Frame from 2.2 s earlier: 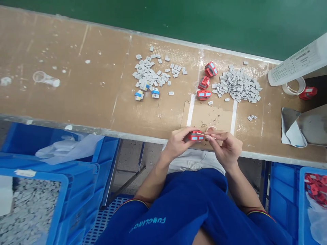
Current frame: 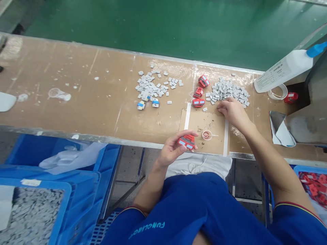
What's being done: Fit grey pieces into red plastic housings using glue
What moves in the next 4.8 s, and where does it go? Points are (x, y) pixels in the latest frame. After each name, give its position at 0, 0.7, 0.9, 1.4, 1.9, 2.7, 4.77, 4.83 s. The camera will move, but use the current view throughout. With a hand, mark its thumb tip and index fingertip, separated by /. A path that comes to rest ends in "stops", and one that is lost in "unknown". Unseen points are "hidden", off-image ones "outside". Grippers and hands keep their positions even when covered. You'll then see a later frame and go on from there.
red plastic housing: (187, 142) (193, 141) (194, 141) (195, 142) (195, 143) (196, 145) (303, 168) outside
left hand: (187, 148)/(193, 133) (198, 148)/(199, 133) (198, 148)/(200, 134) (200, 148)/(202, 135) (196, 152)/(199, 132) (196, 150)/(200, 139) unknown
right hand: (220, 109)/(217, 109) (201, 139)/(200, 139) (201, 140)/(201, 141) (203, 143)/(199, 147) (202, 146)/(198, 145) (201, 148)/(201, 154) (309, 171)/(302, 174) outside/(323, 176)

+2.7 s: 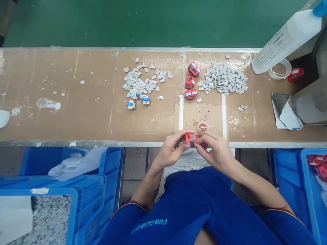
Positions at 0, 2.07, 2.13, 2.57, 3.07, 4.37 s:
red plastic housing: (191, 139) (312, 152) outside hidden hidden hidden
red plastic housing: (191, 95) (191, 95) (191, 95) (191, 95) (191, 95) (186, 127)
white and blue plastic housing: (146, 100) hidden hidden hidden (161, 106) (154, 102)
right hand: (196, 142)/(198, 147) (319, 154)/(310, 159) outside outside (297, 151)/(293, 148) (211, 124)/(209, 126)

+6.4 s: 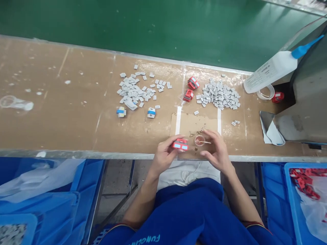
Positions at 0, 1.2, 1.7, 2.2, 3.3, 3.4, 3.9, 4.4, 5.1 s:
red plastic housing: (180, 144) (183, 147) (186, 149) (179, 147) (185, 151) (184, 151) (183, 154) (181, 151) (172, 156)
small grey plastic piece: hidden (197, 145) (191, 147) hidden (189, 150) (188, 151) (187, 155) (185, 151) (174, 156)
left hand: (184, 149)/(184, 137) (186, 155)/(186, 138) (190, 155)/(190, 138) (185, 151)/(188, 138) (187, 157)/(188, 143) (186, 159)/(187, 145) (185, 165)/(185, 147) (184, 161)/(183, 145) (173, 166)/(176, 148)
right hand: (204, 147)/(205, 133) (200, 144)/(198, 145) (194, 147)/(190, 150) (191, 151)/(182, 149) (193, 156)/(189, 158) (191, 156)/(189, 161) (189, 161)/(187, 164) (187, 158)/(187, 162) (181, 167)/(179, 167)

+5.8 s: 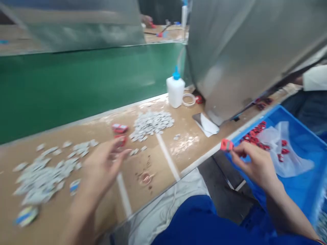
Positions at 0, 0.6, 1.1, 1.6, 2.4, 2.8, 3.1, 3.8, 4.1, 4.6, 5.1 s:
red plastic housing: (121, 141) (109, 156) (109, 190) (112, 192) (119, 207) (125, 200) (135, 195) (135, 195) (128, 197) (117, 198) (114, 210)
thin white glue stick: (148, 178) (148, 178) (148, 178) (148, 179) (151, 176) (152, 174) (134, 192) (132, 195) (146, 182) (149, 181) (149, 181)
left hand: (132, 151)/(128, 141) (108, 153)/(102, 147) (112, 195)/(110, 174) (101, 199)/(115, 179) (121, 224)/(124, 194) (132, 207)/(125, 193) (138, 198)/(134, 189) (140, 199)/(135, 189) (133, 201)/(127, 191) (120, 206)/(115, 190) (118, 217)/(113, 197)

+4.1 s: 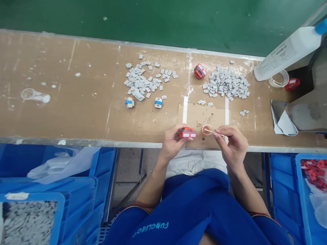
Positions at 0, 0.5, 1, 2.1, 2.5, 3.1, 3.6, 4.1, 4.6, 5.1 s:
red plastic housing: (188, 133) (182, 129) (183, 135) (191, 140) (188, 138) (190, 147) (195, 153) (195, 151) (193, 146) (197, 147)
small grey plastic piece: hidden hidden hidden (197, 141) (193, 140) (195, 146) (198, 151) (199, 150) (197, 146) (198, 147)
left hand: (193, 139)/(189, 129) (185, 135)/(183, 122) (187, 142)/(186, 126) (195, 147)/(195, 131) (191, 143)/(193, 131) (192, 150)/(197, 138) (198, 159)/(203, 143) (197, 159)/(203, 143) (196, 158)/(200, 141) (198, 159)/(203, 143)
right hand: (213, 134)/(213, 135) (230, 107)/(226, 107) (234, 99)/(229, 100) (203, 140)/(199, 147) (198, 144)/(192, 143) (200, 151)/(194, 155) (204, 156)/(200, 157) (203, 154)/(199, 155) (201, 151)/(201, 157) (206, 154)/(206, 156)

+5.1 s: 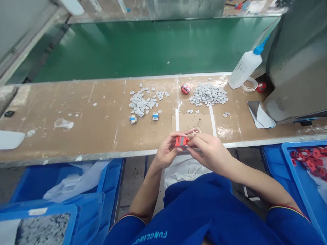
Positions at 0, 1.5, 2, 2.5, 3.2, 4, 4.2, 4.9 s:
red plastic housing: (185, 89) (177, 120) (173, 129) (178, 133) (183, 136) (183, 136) (182, 137) (179, 136)
thin white glue stick: (197, 134) (197, 134) (195, 132) (198, 130) (199, 131) (188, 134) (199, 130) (199, 132)
left hand: (183, 150)/(187, 138) (183, 127)/(179, 112) (183, 134)/(180, 124) (182, 134)/(182, 126) (188, 140)/(186, 132) (188, 139)/(186, 133) (187, 140)/(185, 133) (183, 139)/(182, 131)
right hand: (189, 146)/(191, 148) (276, 143)/(275, 143) (198, 135)/(194, 135) (199, 128)/(198, 130) (203, 130)/(207, 133) (190, 135)/(192, 137) (201, 131)/(202, 131) (209, 103)/(207, 106)

